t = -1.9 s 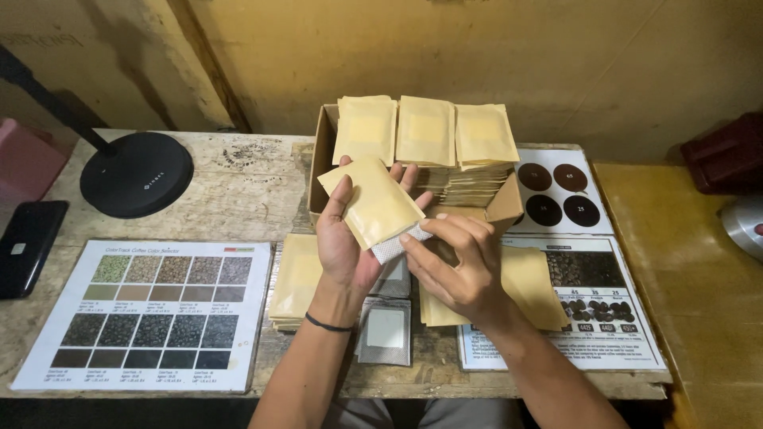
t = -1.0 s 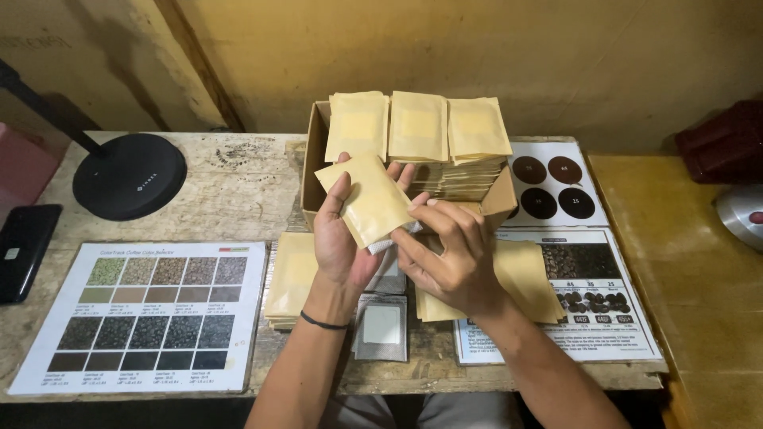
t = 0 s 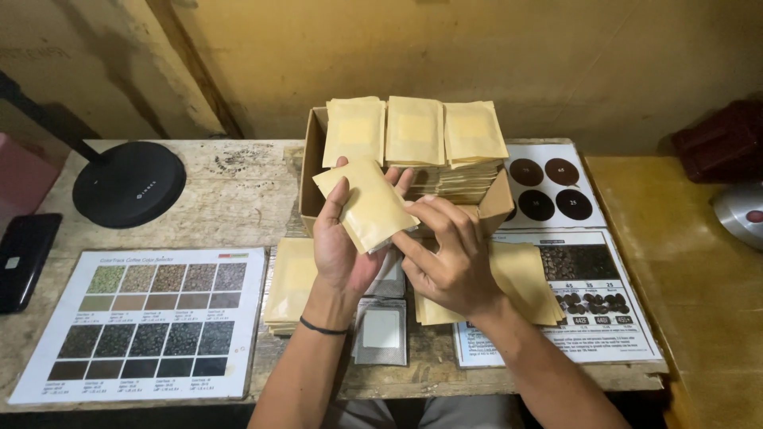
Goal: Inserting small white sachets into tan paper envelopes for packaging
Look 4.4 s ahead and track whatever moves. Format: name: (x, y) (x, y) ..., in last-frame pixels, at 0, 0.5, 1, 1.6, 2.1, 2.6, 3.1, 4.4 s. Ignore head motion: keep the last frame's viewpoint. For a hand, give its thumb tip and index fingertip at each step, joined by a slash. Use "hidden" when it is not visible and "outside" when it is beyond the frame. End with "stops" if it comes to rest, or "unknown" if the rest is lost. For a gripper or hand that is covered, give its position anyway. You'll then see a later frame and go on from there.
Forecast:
tan paper envelope: (366, 204) (365, 202) (366, 203) (369, 204) (377, 200) (424, 162) (422, 164) (427, 173)
left hand: (345, 181)/(351, 154) (344, 181)/(349, 155) (347, 180)/(347, 152) (350, 181)/(352, 154) (370, 181)/(398, 160) (433, 217)/(424, 199) (425, 212)/(418, 204) (430, 214)/(431, 222)
right hand: (413, 239)/(394, 236) (415, 244)/(394, 237) (414, 237)/(396, 234) (417, 239)/(402, 235) (441, 223)/(436, 207) (442, 207)/(445, 222) (437, 206)/(444, 224) (448, 206)/(453, 221)

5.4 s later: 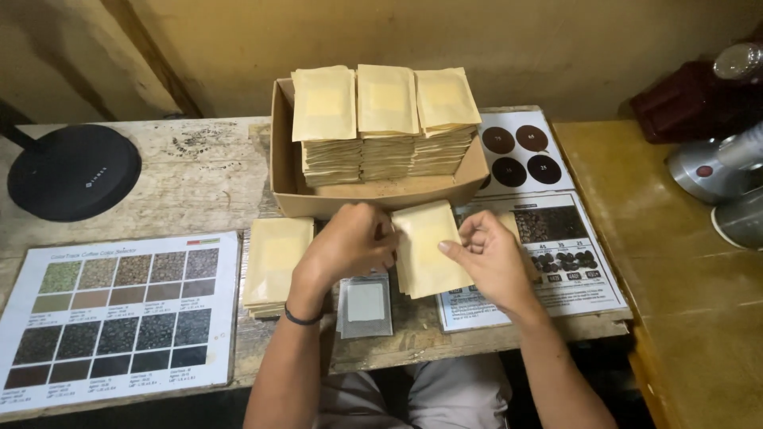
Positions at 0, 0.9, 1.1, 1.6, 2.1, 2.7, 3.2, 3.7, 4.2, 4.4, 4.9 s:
tan paper envelope: (509, 226) (509, 226) (509, 226) (527, 248) (525, 248) (519, 245) (543, 226) (423, 192) (394, 165) (399, 163) (415, 164)
left hand: (396, 242)/(390, 251) (407, 244)/(395, 243) (438, 244)/(430, 240) (471, 267)/(467, 259) (473, 261)/(472, 252) (470, 257)/(470, 251) (468, 237)/(468, 226) (359, 159)/(363, 162) (328, 146)/(334, 152) (333, 147)/(339, 154) (349, 151)/(355, 158)
right hand: (442, 244)/(461, 231) (428, 256)/(426, 249) (480, 248)/(467, 241) (499, 287)/(500, 267) (509, 279)/(503, 272) (509, 274)/(505, 272) (542, 257)/(538, 255) (461, 188)/(461, 186) (433, 166)/(445, 157) (441, 167)/(439, 162) (448, 162)/(450, 163)

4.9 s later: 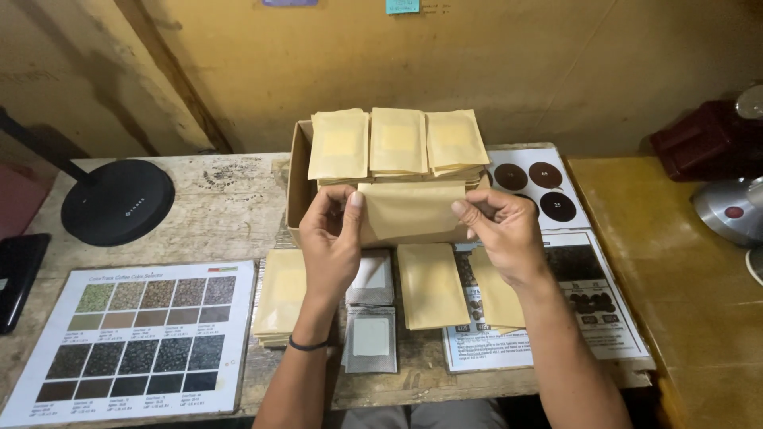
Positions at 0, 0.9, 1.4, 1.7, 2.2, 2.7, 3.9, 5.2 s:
tan paper envelope: (412, 211) (403, 202) (342, 221) (330, 221) (318, 217) (302, 218) stops
small white sachet: (371, 340) (371, 340) (371, 340) (371, 340) (371, 340) (371, 340) (372, 333) (401, 309)
left hand: (357, 193)/(362, 199) (329, 194)/(337, 198) (314, 192)/(326, 166) (299, 190)/(328, 163) (300, 185)/(311, 163) (287, 185)/(301, 160) stops
right hand: (453, 202)/(456, 203) (442, 218)/(449, 219) (379, 260)/(374, 255) (355, 291)/(356, 259) (370, 302)/(367, 289) (374, 313)/(383, 302) (380, 346)/(397, 344) (401, 328)/(414, 289)

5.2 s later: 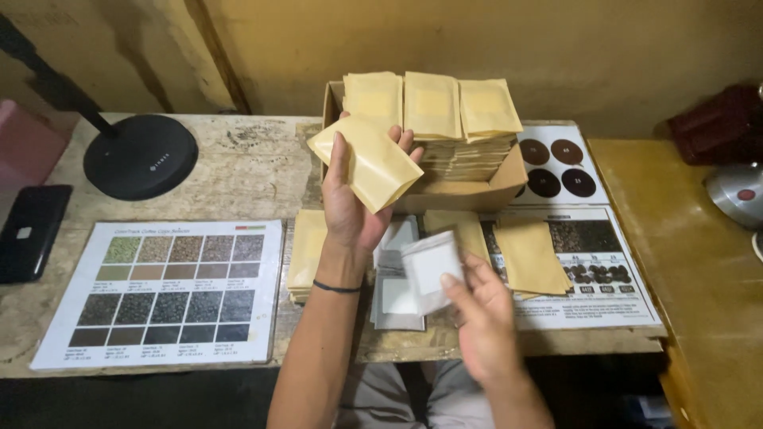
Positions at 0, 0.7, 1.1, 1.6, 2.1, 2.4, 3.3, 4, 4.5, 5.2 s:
tan paper envelope: (366, 162) (385, 167) (386, 167) (382, 163) (373, 158) (385, 161) (391, 163) (386, 159) (373, 160) (384, 164)
small white sachet: (433, 271) (449, 230) (443, 224) (432, 221) (426, 211) (429, 218) (427, 218) (419, 212) (405, 205) (419, 206)
left hand: (339, 136)/(348, 112) (354, 135)/(356, 106) (354, 136)/(356, 108) (347, 134)/(346, 107) (336, 130)/(334, 101) (344, 124)/(381, 103) (368, 137)/(358, 104) (355, 132)/(410, 122) (350, 139)/(391, 132) (353, 140)/(404, 143)
right hand: (444, 283)/(452, 249) (451, 218)/(445, 219) (439, 205)/(434, 209) (428, 206)/(422, 210) (420, 195)/(413, 202) (422, 208)/(419, 212) (428, 210)/(429, 190) (428, 203)/(434, 192) (420, 214)/(412, 200) (435, 203)/(422, 194)

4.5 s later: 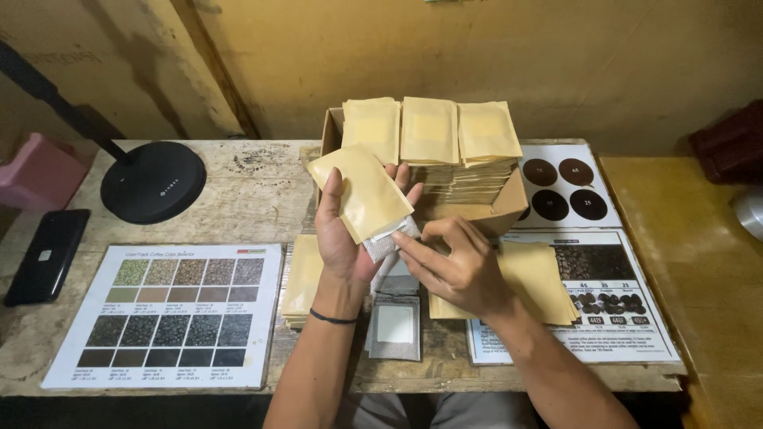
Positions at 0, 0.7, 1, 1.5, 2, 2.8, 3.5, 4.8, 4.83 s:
tan paper envelope: (361, 192) (373, 195) (402, 172) (368, 192) (368, 195) (371, 201) (373, 205) (404, 205) (405, 205)
small white sachet: (390, 240) (405, 240) (450, 209) (411, 236) (399, 239) (403, 246) (397, 247) hidden hidden
left hand: (337, 172)/(380, 163) (340, 173)/(394, 174) (387, 184)/(356, 163) (361, 178)/(400, 162) (355, 177)/(389, 164) (319, 173)/(352, 149) (325, 173)/(359, 151) (404, 185)/(427, 158) (408, 189)/(426, 167)
right hand: (405, 249)/(395, 235) (422, 236)/(407, 228) (444, 206)/(441, 220) (414, 232)/(417, 229) (410, 249)/(398, 234) (417, 245)/(403, 239) (412, 245)/(402, 239) (433, 228)/(437, 239) (436, 226)/(440, 236)

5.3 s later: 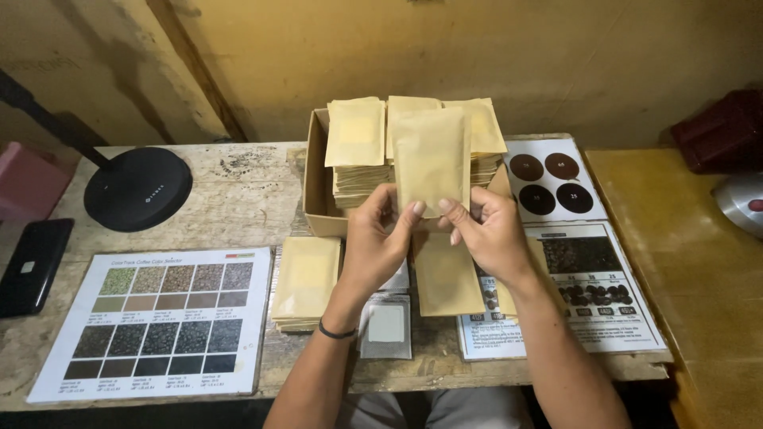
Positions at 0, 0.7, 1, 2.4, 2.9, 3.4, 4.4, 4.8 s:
tan paper envelope: (432, 162) (424, 159) (424, 158) (450, 273) (446, 274) (459, 282) stops
tan paper envelope: (525, 279) (525, 279) (525, 279) (525, 279) (525, 279) (531, 278) (573, 241) (468, 185)
left hand: (418, 206)/(415, 200) (412, 204)/(407, 193) (409, 203)/(405, 194) (427, 284)/(417, 299) (422, 281)/(416, 296) (473, 271)/(468, 263) (481, 250)/(482, 246) (425, 203)/(423, 215)
right hand: (441, 200)/(446, 219) (434, 204)/(438, 211) (435, 203)/(439, 212) (459, 274)/(476, 262) (447, 286)/(445, 271) (532, 277)/(548, 260) (568, 231)/(569, 228) (480, 170)/(481, 188)

